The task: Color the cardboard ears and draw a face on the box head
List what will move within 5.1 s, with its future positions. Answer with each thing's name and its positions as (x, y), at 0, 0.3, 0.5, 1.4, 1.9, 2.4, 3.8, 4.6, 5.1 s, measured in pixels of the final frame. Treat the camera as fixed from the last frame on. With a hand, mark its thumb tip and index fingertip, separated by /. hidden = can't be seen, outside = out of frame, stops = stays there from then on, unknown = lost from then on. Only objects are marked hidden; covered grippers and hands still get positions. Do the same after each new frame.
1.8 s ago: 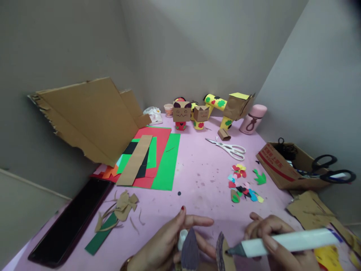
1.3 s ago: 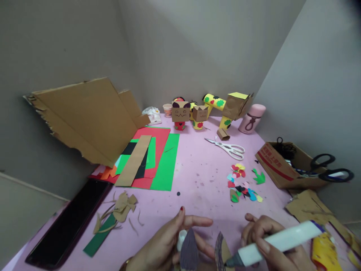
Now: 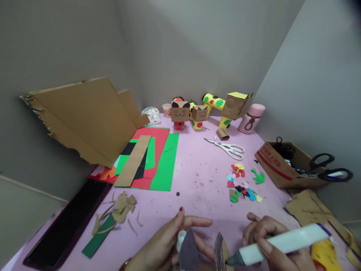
white marker with purple ink: hidden (280, 239) (283, 236) (278, 237) (285, 242) (277, 240) (281, 232) (276, 235) (279, 239)

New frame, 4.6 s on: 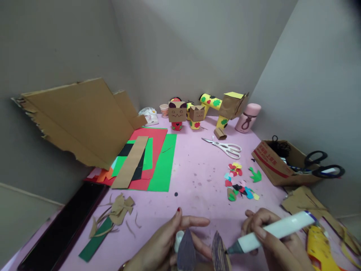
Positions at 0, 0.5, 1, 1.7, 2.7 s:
right hand: (252, 226)/(254, 237) (256, 229)/(258, 242) (251, 231)/(252, 244) (258, 228)/(260, 241) unknown

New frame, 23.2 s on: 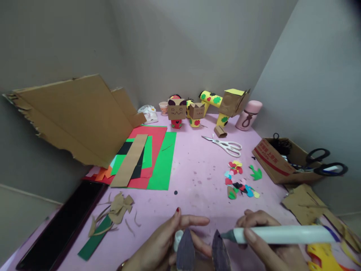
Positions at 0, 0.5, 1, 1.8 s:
white marker with purple ink: hidden (275, 226) (264, 224) (265, 217)

